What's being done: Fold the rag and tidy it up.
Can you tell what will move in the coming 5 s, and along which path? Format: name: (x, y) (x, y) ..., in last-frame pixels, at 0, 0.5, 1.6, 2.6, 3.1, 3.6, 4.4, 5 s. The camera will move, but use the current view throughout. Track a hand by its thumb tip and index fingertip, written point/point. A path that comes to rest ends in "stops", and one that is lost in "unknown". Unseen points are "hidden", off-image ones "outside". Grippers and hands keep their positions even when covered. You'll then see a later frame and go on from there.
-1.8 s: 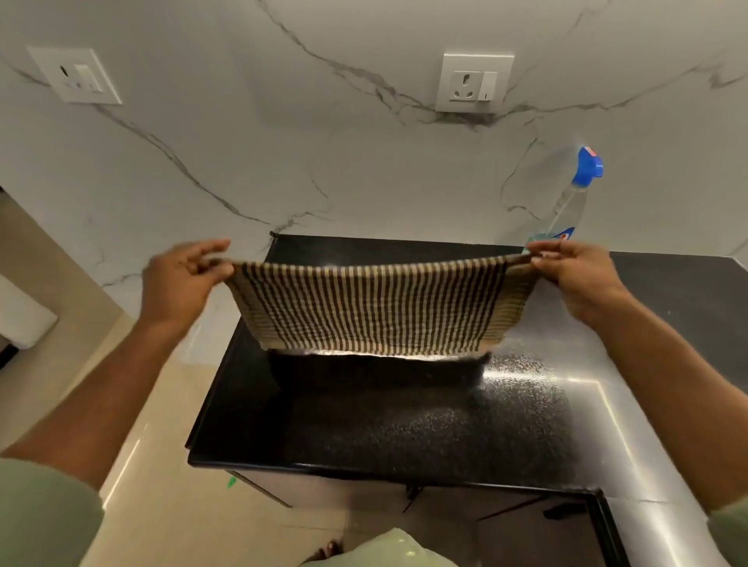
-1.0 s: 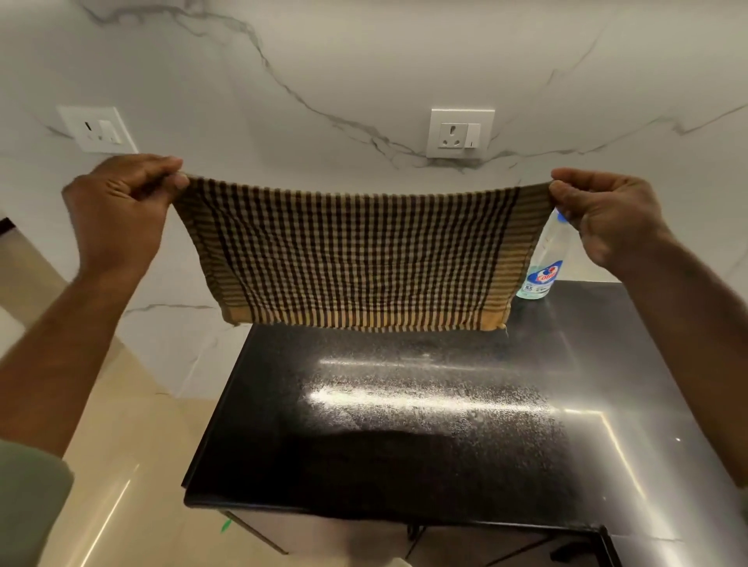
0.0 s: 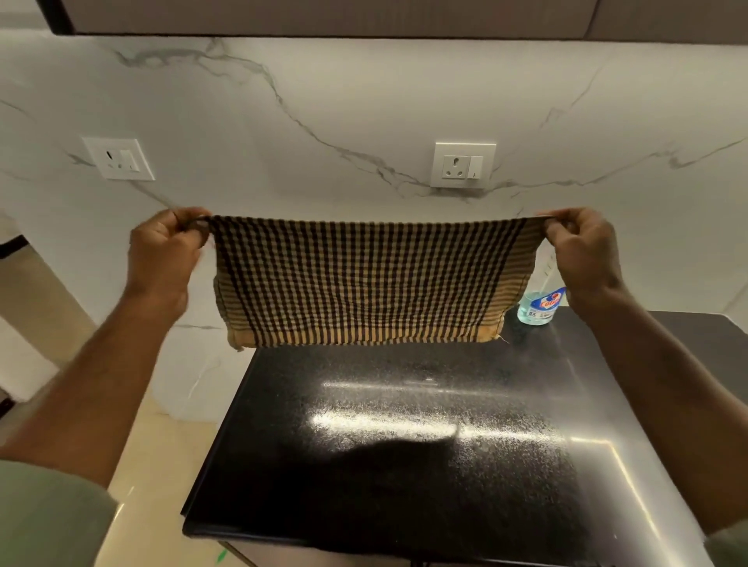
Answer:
brown and black checkered rag: (372, 282) (381, 311) (378, 351) (362, 328) (362, 325) (362, 313) (384, 273) (406, 254)
left hand: (204, 223)/(213, 216) (248, 238)/(242, 246) (388, 292)/(386, 284) (336, 248)/(360, 243) (297, 252)/(319, 251) (311, 242)/(327, 239) (296, 219)/(306, 199) (305, 169)/(311, 152)
right hand: (548, 224)/(539, 218) (535, 236)/(529, 237) (391, 301)/(373, 282) (419, 358)/(421, 326) (453, 307)/(449, 298) (457, 308)/(450, 310) (471, 241)/(471, 217) (498, 167)/(488, 168)

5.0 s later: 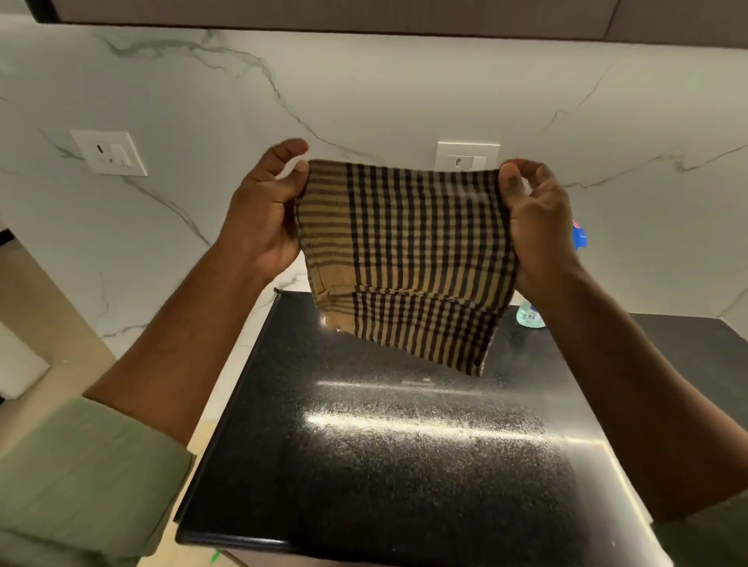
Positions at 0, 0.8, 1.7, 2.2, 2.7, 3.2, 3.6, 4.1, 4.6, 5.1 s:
brown and black checkered rag: (409, 260) (423, 303) (426, 325) (408, 318) (386, 282) (384, 249) (390, 241) (402, 278) (401, 309) (417, 356)
left hand: (305, 170)/(312, 153) (345, 281)/(339, 260) (377, 367)/(365, 359) (356, 329)/(338, 279) (269, 193)/(254, 158) (295, 204)/(305, 206) (291, 199)/(313, 208) (292, 288)/(337, 281) (317, 377)/(362, 302) (402, 398)/(408, 343)
right hand: (506, 171)/(495, 171) (464, 231)/(460, 220) (441, 276)/(433, 262) (449, 278)/(447, 266) (491, 238)/(494, 215) (475, 228)/(468, 201) (497, 208)/(491, 178) (488, 234)/(484, 226) (450, 250)/(438, 234) (398, 267)/(379, 262)

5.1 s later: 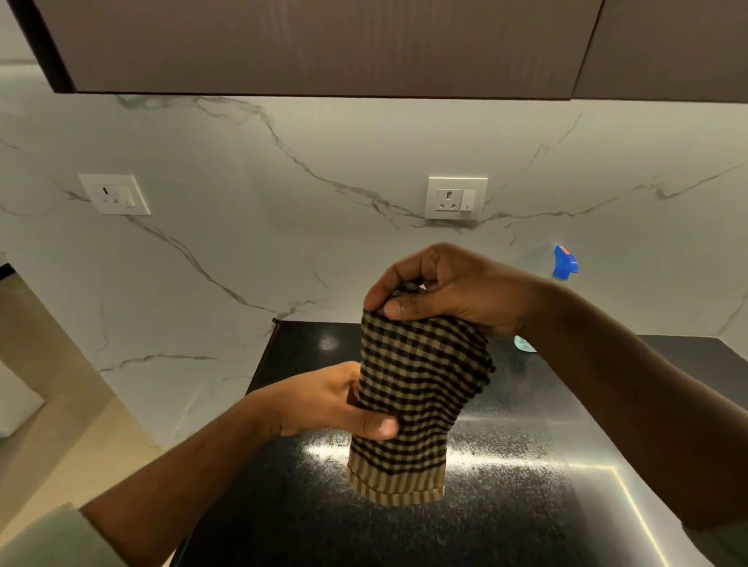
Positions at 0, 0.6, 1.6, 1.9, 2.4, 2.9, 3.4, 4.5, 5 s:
brown and black checkered rag: (411, 395) (393, 404) (404, 417) (396, 445) (394, 433) (407, 414) (414, 415) (549, 403) (551, 356)
left hand: (397, 440)/(404, 379) (384, 385)/(404, 373) (405, 427)/(428, 410) (417, 440)/(418, 430) (389, 449)/(382, 427) (375, 410)/(378, 410) (387, 389)/(379, 372) (553, 421)/(537, 386) (555, 369)/(538, 342)
right hand: (391, 308)/(372, 304) (434, 327)/(429, 365) (407, 410)/(396, 372) (408, 434)/(393, 406) (403, 422)/(395, 405) (406, 389)/(408, 384) (428, 385)/(421, 387) (573, 401)/(558, 394) (561, 349)/(559, 334)

